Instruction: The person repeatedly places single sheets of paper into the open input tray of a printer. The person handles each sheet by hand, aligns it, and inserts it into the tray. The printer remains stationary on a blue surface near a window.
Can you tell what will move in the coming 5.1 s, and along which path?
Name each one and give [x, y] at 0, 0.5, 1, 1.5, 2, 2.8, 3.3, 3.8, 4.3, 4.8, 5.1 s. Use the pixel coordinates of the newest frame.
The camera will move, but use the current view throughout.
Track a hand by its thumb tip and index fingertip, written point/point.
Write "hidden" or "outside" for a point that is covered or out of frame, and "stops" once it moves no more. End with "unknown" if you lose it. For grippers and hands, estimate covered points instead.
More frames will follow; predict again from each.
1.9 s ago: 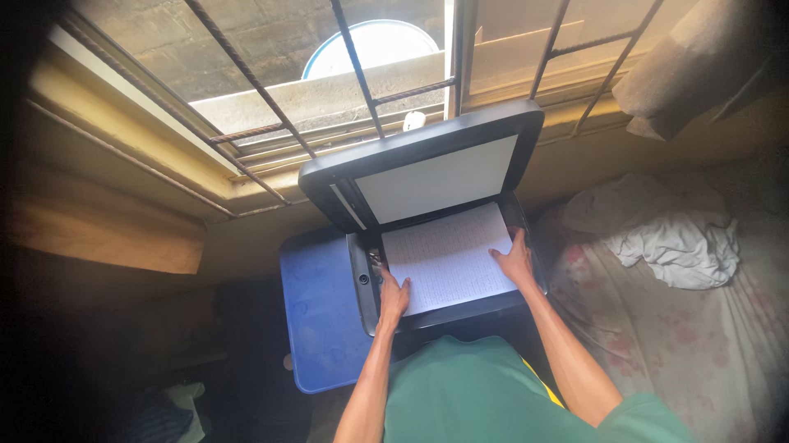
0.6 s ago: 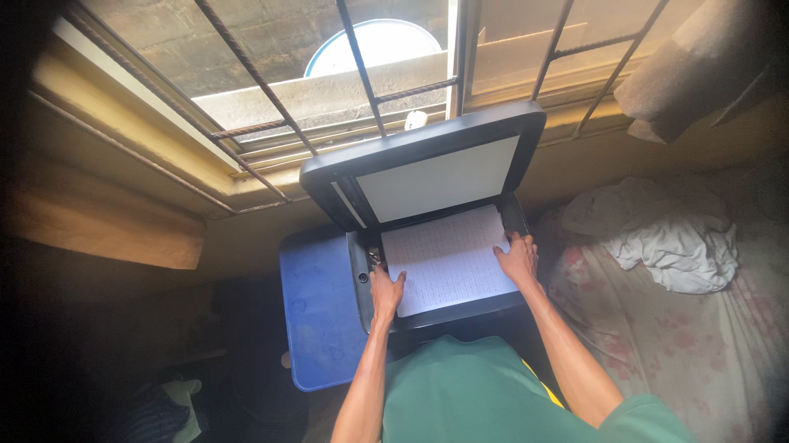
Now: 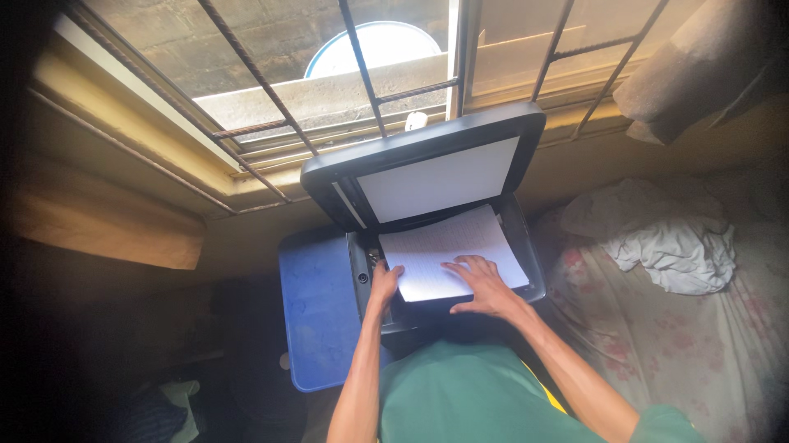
stack of white paper: [451, 255] [428, 244] [451, 237] [450, 238] [351, 266] [306, 296] [317, 295] [317, 293] [317, 296] [318, 297] [313, 291]
white paper sheet: hidden hidden hidden hidden hidden hidden hidden hidden [323, 295] [310, 295] [303, 304]
left hand: [401, 267]/[391, 260] [407, 254]/[395, 228] [424, 255]/[420, 248] [423, 257]/[420, 251] [345, 293]/[322, 283] [289, 317]/[269, 304] [302, 317]/[281, 304] [297, 313]/[283, 304] [301, 314]/[282, 308] [296, 312]/[274, 301] [269, 296]/[244, 260]
right hand: [457, 312]/[445, 265] [474, 257]/[463, 245] [475, 246]/[475, 236] [471, 250]/[472, 239] [383, 274]/[385, 264] [332, 298]/[338, 285] [344, 298]/[352, 286] [344, 293]/[351, 288] [344, 292]/[352, 292] [329, 288]/[335, 282] [306, 300]/[305, 295]

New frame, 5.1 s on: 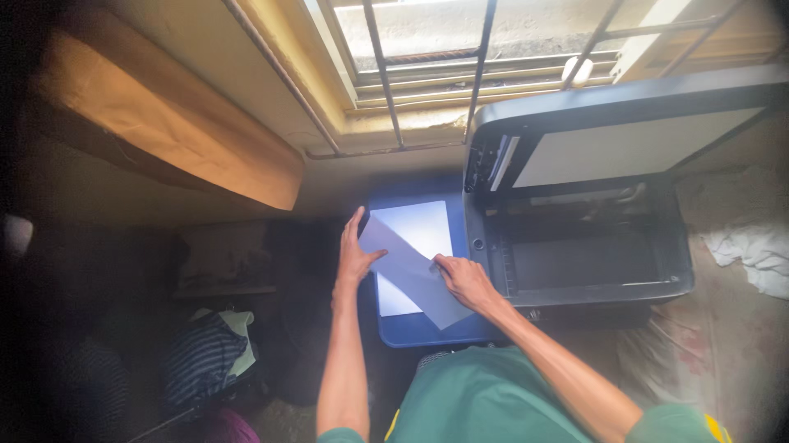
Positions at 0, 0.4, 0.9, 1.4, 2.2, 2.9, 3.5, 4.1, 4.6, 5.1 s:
white paper sheet: [413, 269] [448, 271] [529, 251] [533, 241] [545, 240] [594, 232] stops
white paper sheet: hidden hidden hidden hidden hidden hidden hidden [398, 259] [432, 255] [565, 250]
left hand: [386, 256]/[363, 214] [408, 252]/[409, 249] [505, 265]/[489, 242] [540, 265]/[534, 232] [541, 266]/[535, 234] [404, 292]/[379, 286] [398, 297]/[375, 290] [368, 288]/[365, 286] [355, 258]/[340, 243] [513, 257]/[500, 242]
right hand: [441, 268]/[436, 262] [538, 265]/[538, 257] [625, 245]/[627, 242] [634, 250]/[653, 224] [636, 259]/[653, 233] [426, 295]/[442, 272] [439, 295]/[463, 276] [433, 286]/[447, 255] [491, 242]/[486, 236] [639, 243]/[639, 237]

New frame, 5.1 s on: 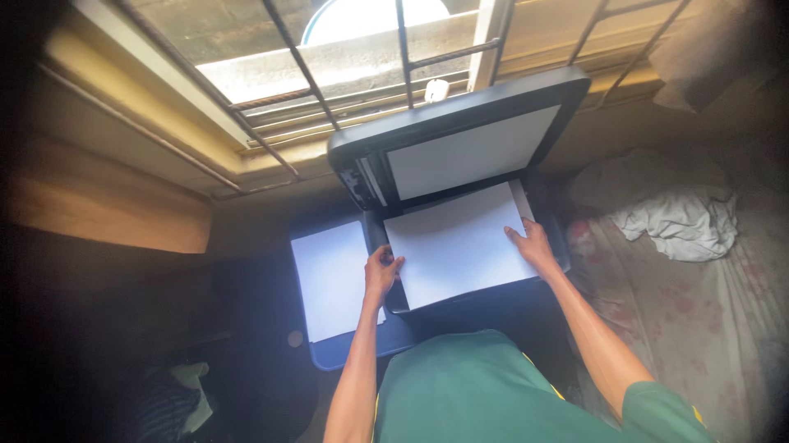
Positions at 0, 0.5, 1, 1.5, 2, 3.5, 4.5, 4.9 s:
white paper sheet: [459, 245] [471, 234] [471, 235] [482, 230] [482, 230] [482, 230] [482, 230] hidden
white paper sheet: hidden hidden hidden hidden hidden [301, 273] [458, 243] [478, 232]
left hand: [403, 259]/[394, 247] [417, 241]/[409, 241] [421, 244]/[408, 240] [363, 263]/[358, 264] [326, 316]/[304, 316] [256, 317]/[253, 317] [404, 249]/[397, 245] [430, 240]/[419, 237]
right hand: [507, 228]/[511, 223] [525, 215]/[535, 212] [527, 216]/[541, 210] [423, 257]/[421, 251] [357, 312]/[367, 286] [337, 260]/[339, 217] [509, 230]/[520, 212] [527, 215]/[542, 202]

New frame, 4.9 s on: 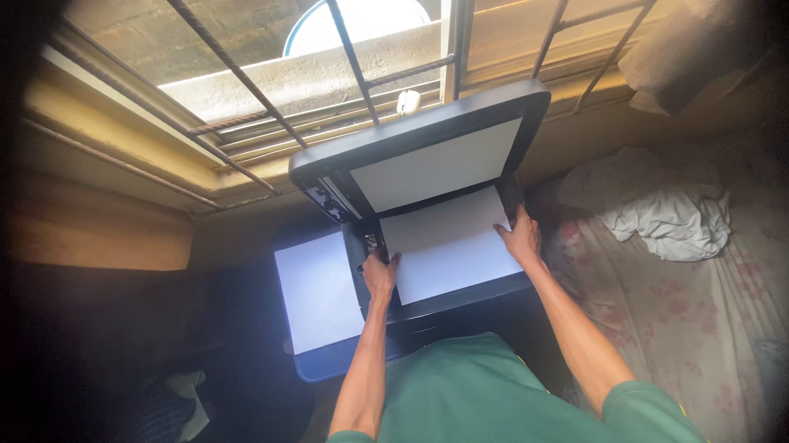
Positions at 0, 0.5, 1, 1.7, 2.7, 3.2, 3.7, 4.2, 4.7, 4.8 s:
white paper sheet: hidden hidden hidden hidden hidden [287, 296] [273, 297] [419, 253] [450, 241] [449, 243]
left hand: [398, 255]/[388, 252] [401, 254]/[374, 249] [350, 266]/[346, 271] [305, 335]/[286, 335] [301, 338]/[290, 341] [264, 335]/[262, 330] [212, 318]/[210, 307] [365, 258]/[356, 265] [400, 260]/[384, 249] [401, 261]/[384, 251]
right hand: [495, 226]/[510, 213] [497, 228]/[519, 207] [433, 240]/[431, 231] [341, 327]/[354, 301] [339, 327]/[357, 306] [325, 312]/[331, 287] [324, 261]/[323, 250] [469, 241]/[474, 226] [498, 237]/[515, 223] [500, 238]/[516, 222]

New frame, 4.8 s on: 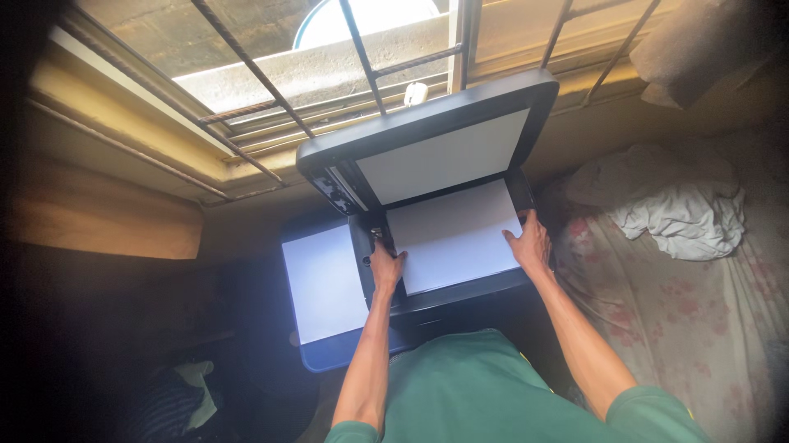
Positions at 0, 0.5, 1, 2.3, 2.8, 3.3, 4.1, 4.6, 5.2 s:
white paper sheet: hidden hidden hidden [321, 285] [309, 287] [293, 291] [453, 243] [459, 240] [459, 239]
left hand: [405, 254]/[388, 243] [383, 258]/[368, 254] [307, 317]/[295, 317] [316, 329]/[310, 339] [303, 326]/[292, 330] [284, 289]/[247, 272] [395, 257]/[390, 255] [401, 250]/[396, 253] [384, 251]/[377, 257]
right hand: [504, 232]/[522, 217] [488, 234]/[500, 215] [330, 320]/[333, 302] [350, 316]/[358, 300] [331, 313]/[330, 302] [335, 309]/[317, 298] [505, 235]/[516, 225] [512, 232]/[525, 225] [475, 230]/[480, 223]

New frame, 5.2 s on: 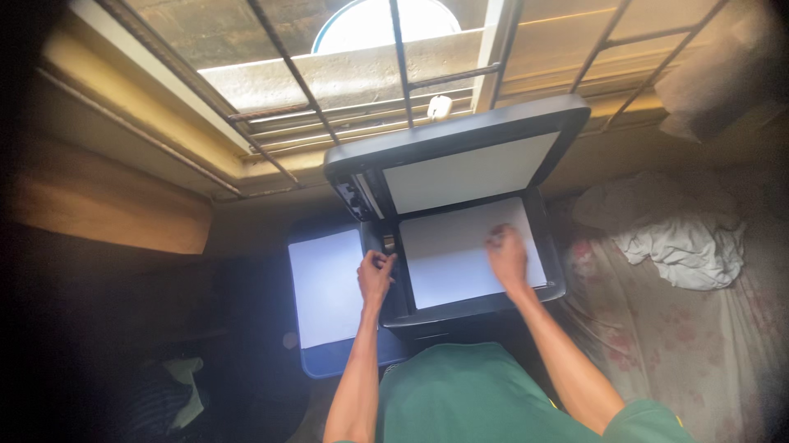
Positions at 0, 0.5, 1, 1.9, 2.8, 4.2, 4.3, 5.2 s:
stack of white paper: [328, 288] [328, 288] [328, 288] [328, 288] [332, 267] [335, 281] stops
white paper sheet: hidden hidden hidden [324, 282] [296, 287] [472, 248] stops
left hand: [394, 255]/[386, 261] [316, 310]/[306, 309] [321, 323]/[300, 321] [319, 323]/[297, 322] [309, 314]/[280, 305] [422, 245]/[407, 233] stops
right hand: [489, 241]/[494, 234] [343, 311]/[351, 293] [353, 307]/[376, 287] [347, 305]/[363, 296] [325, 294]/[329, 291] [521, 243]/[539, 227] [520, 241]/[538, 227] [512, 226]/[536, 215]

